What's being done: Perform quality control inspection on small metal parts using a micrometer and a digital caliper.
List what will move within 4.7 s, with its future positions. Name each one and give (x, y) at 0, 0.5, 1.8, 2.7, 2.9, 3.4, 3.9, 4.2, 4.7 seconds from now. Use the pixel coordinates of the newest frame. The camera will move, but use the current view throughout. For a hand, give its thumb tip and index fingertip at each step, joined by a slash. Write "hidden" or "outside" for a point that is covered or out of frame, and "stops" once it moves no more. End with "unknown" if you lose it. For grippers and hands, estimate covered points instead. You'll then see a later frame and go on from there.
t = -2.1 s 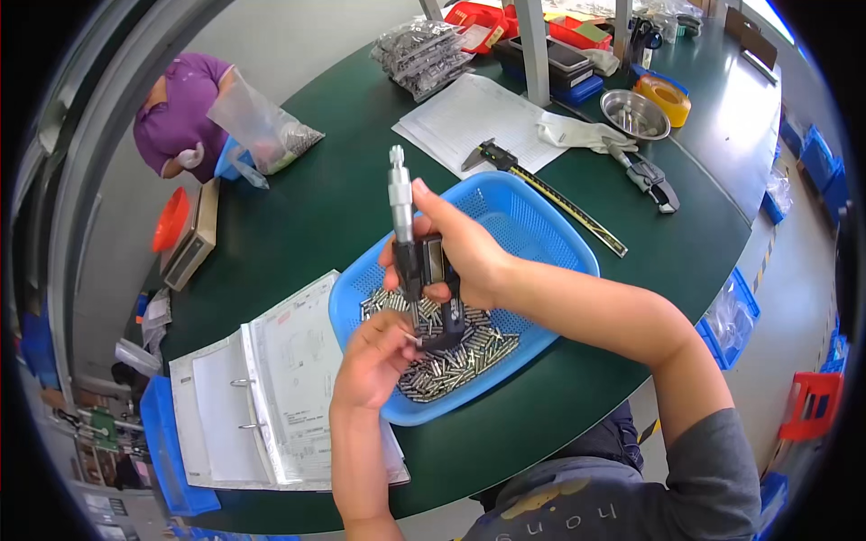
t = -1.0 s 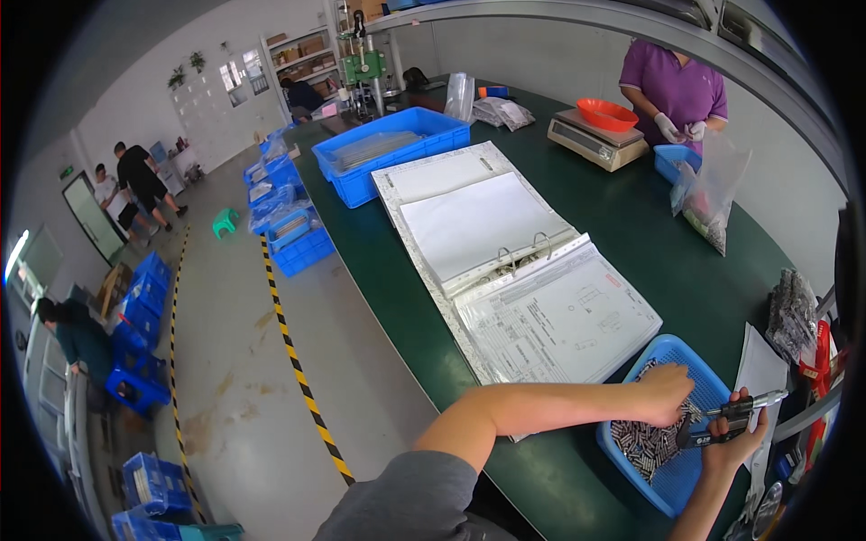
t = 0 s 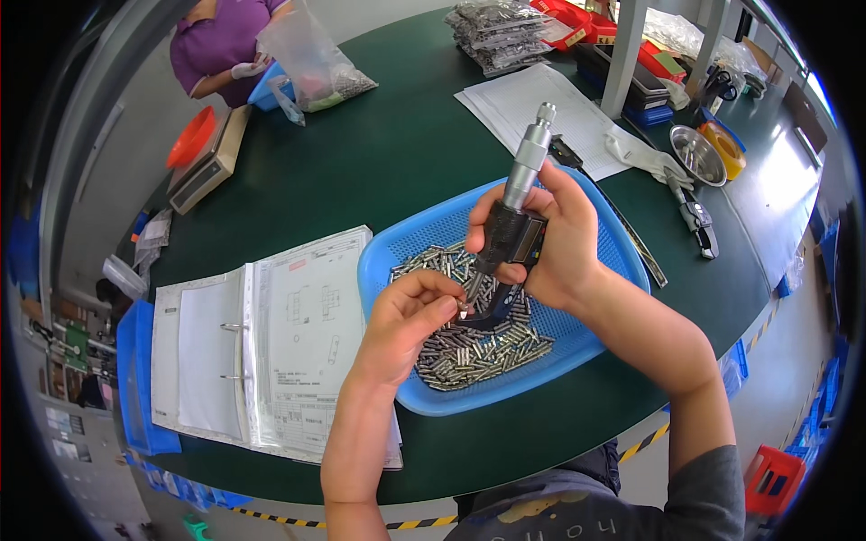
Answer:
black and silver digital micrometer: (510, 230) (504, 232) (502, 231) (490, 234) (489, 224) (521, 183) (502, 206) (498, 224) (502, 232)
small metal pin: (461, 310) (466, 318) (462, 316) (457, 320) (443, 307) hidden hidden hidden hidden
small metal pin: hidden hidden hidden hidden hidden hidden (461, 282) (469, 314) (473, 326)
left hand: (453, 303)/(456, 289) (460, 310)/(461, 297) (451, 301)/(457, 309) (451, 307)/(452, 312) (427, 298)/(436, 305) (461, 274)/(446, 274) (450, 292)/(451, 280) (461, 319)/(458, 306) (464, 326)/(460, 316)
right hand: (544, 153)/(480, 214) (527, 153)/(476, 226) (526, 153)/(470, 219) (514, 154)/(458, 231) (516, 146)/(458, 219) (561, 140)/(504, 157) (534, 147)/(482, 193) (522, 151)/(470, 213) (528, 150)/(469, 222)

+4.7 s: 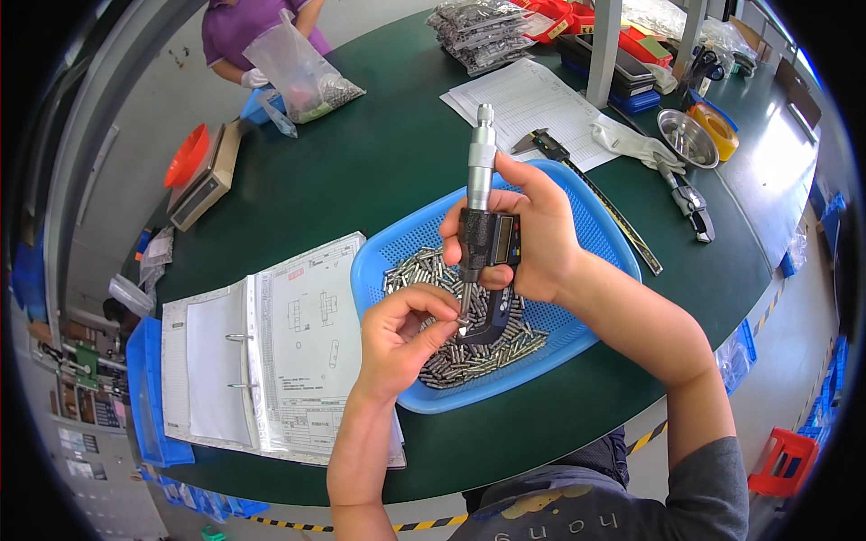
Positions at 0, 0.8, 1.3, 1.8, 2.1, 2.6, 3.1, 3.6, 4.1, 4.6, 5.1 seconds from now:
black and silver digital micrometer: (482, 233) (473, 236) (478, 231) (477, 237) (475, 239) (469, 243) (510, 182) (506, 182) (487, 208) (485, 226) (488, 224)
small metal pin: hidden hidden hidden hidden hidden hidden hidden hidden (453, 293) (459, 315) (461, 313)
left hand: (453, 327)/(448, 317) (439, 315)/(445, 313) (431, 314)/(441, 312) (445, 313)/(446, 317) (448, 316)/(450, 318) (444, 321)/(449, 321) (449, 318)/(454, 313) (439, 263)/(436, 256) (435, 295)/(434, 286) (448, 311)/(449, 303) (451, 310)/(452, 302)
right hand: (502, 149)/(448, 226) (484, 155)/(444, 242) (494, 152)/(446, 225) (494, 153)/(443, 229) (488, 155)/(441, 240) (477, 164)/(437, 248) (546, 136)/(492, 160) (541, 140)/(488, 159) (515, 145)/(466, 193) (505, 146)/(457, 215) (508, 145)/(458, 213)

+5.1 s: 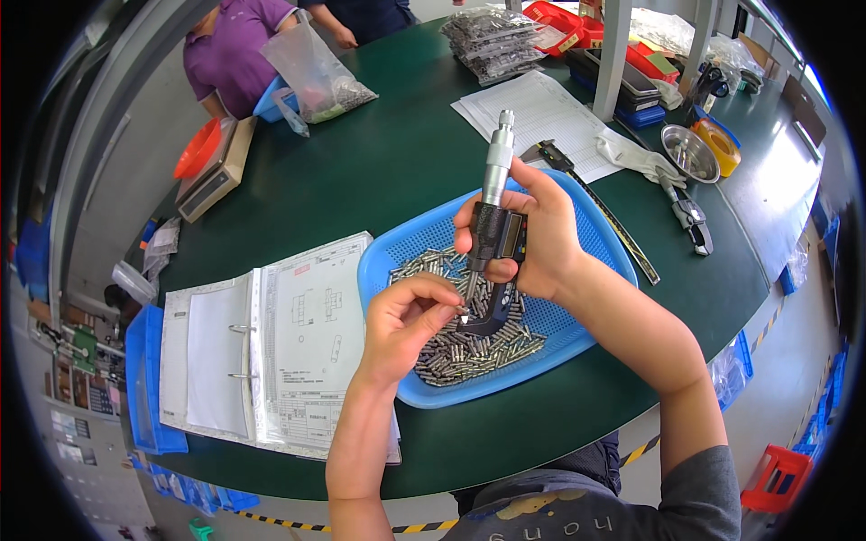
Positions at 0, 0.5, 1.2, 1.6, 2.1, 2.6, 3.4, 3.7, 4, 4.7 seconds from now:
black and silver digital micrometer: (492, 229) (488, 237) (538, 221) (532, 182) (511, 215) (501, 232) (483, 242) (473, 248) (474, 252) (467, 244)
small metal pin: (463, 312) (466, 322) hidden hidden hidden (471, 314) (458, 318) (448, 321) (456, 324) (446, 320)
left hand: (453, 310)/(455, 301) (456, 317)/(457, 303) (487, 287)/(492, 291) (490, 251)/(492, 258) (463, 292)/(469, 288) (460, 305)/(466, 303) (453, 315)/(455, 313) (443, 318)/(448, 313) (450, 317)/(454, 315) (441, 311)/(445, 311)
right hand: (514, 154)/(465, 217) (506, 154)/(464, 232) (542, 145)/(511, 186) (530, 130)/(507, 146) (517, 156)/(480, 193) (517, 159)/(470, 217) (500, 167)/(453, 231) (490, 169)/(442, 238) (475, 179)/(445, 249) (474, 173)/(440, 238)

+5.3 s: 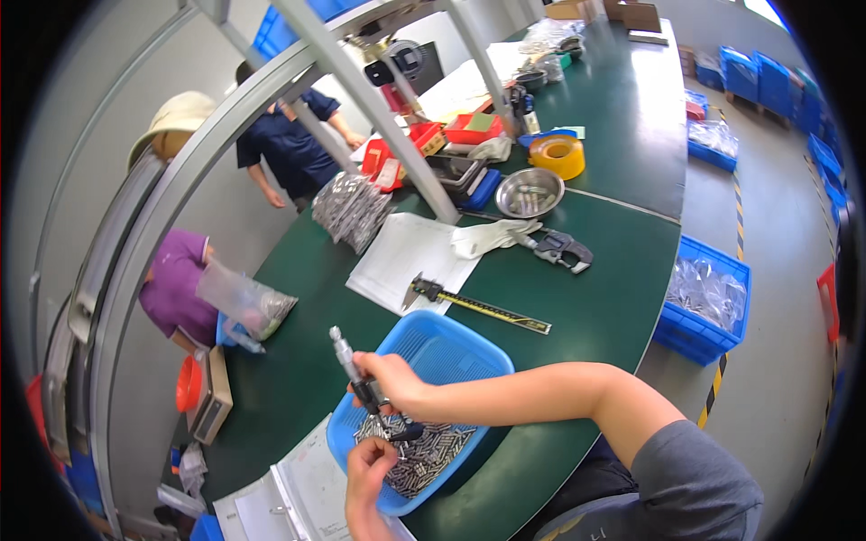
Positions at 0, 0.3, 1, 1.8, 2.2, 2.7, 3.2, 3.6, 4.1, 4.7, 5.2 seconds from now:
black and silver digital micrometer: (367, 394) (351, 387) (376, 376) (388, 379) (385, 388) (379, 394) stops
small metal pin: hidden hidden hidden (387, 417) (398, 437) (400, 441) (398, 444) stops
left hand: (384, 451)/(386, 453) (382, 426)/(381, 417) (399, 413)/(391, 410) (387, 421)/(389, 415) (386, 430)/(394, 428) (388, 430)/(398, 433) (385, 434)/(396, 435) (378, 439)/(389, 440) stops
right hand: (356, 352)/(352, 389) (343, 357)/(343, 388) (367, 340)/(359, 368) (374, 323)/(364, 377) (375, 329)/(362, 386) (370, 332)/(359, 392) (351, 350)/(364, 394) (356, 337)/(355, 395) (365, 334)/(358, 390) (367, 334)/(357, 391) (355, 344)/(358, 396)

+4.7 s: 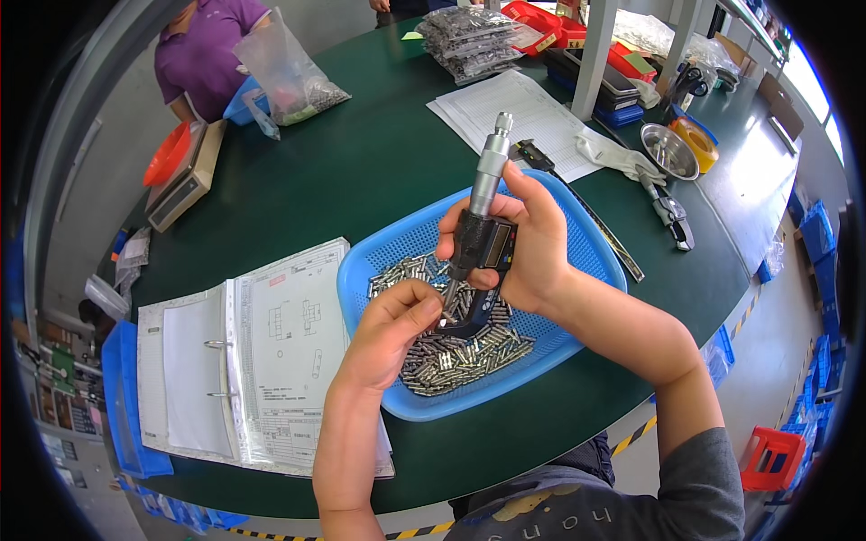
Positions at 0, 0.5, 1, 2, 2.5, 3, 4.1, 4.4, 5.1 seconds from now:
black and silver digital micrometer: (478, 238) (477, 239) (496, 210) (501, 204) (490, 226) (489, 230) (483, 233) stops
small metal pin: hidden hidden hidden (435, 277) (446, 314) (449, 317) (442, 318) (443, 324) (446, 323)
left hand: (436, 300)/(439, 306) (434, 306)/(440, 312) (424, 312)/(426, 318) (421, 271)/(424, 273) (429, 305)/(436, 298) (436, 308)/(445, 301) (427, 304)/(434, 313) (433, 305)/(440, 317) (434, 307)/(444, 317)
right hand: (511, 160)/(452, 225) (492, 162)/(444, 232) (520, 144)/(461, 191) (523, 144)/(464, 186) (512, 151)/(454, 213) (511, 147)/(455, 219) (501, 157)/(446, 224) stops

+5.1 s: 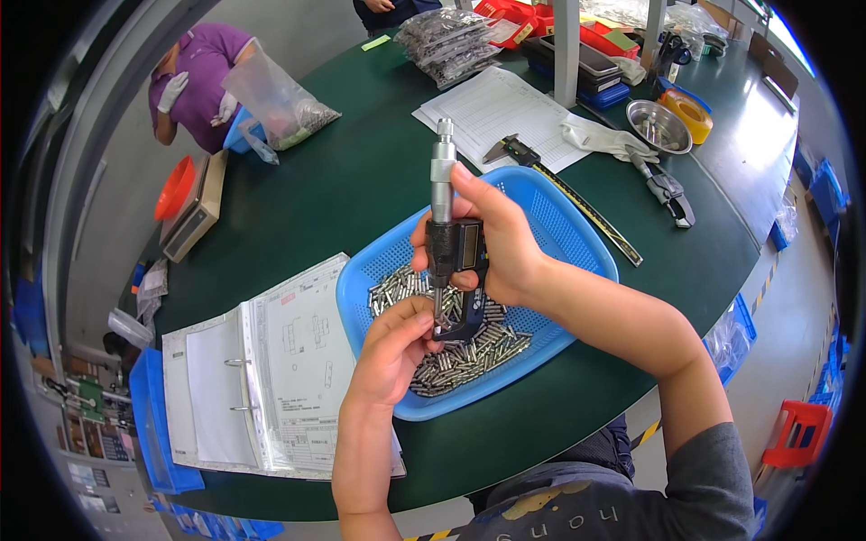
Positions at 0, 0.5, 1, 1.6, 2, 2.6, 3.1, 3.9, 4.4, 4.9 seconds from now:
black and silver digital micrometer: (448, 242) (454, 235) (369, 283) (311, 317) (540, 175) (582, 184) (566, 188) stops
small metal pin: (437, 327) (433, 322) (447, 312) (444, 274) (455, 277) (471, 280) (469, 279) (466, 277) (427, 275) (435, 271)
left hand: (424, 312)/(434, 322) (452, 323)/(429, 302) (471, 309)/(447, 296) (455, 287)/(439, 269) (462, 283)/(465, 274) (470, 288)/(474, 280) (473, 289)/(462, 285) (446, 292)/(440, 281) (422, 284)/(413, 274) (438, 287)/(427, 277)
right hand: (463, 160)/(423, 240) (467, 156)/(426, 226) (488, 146)/(443, 208) (528, 129)/(481, 148) (591, 87)/(595, 100) (589, 129)/(606, 138) (596, 117)/(600, 111) (459, 268)/(453, 257) (447, 286)/(441, 280) (446, 265)/(437, 258)

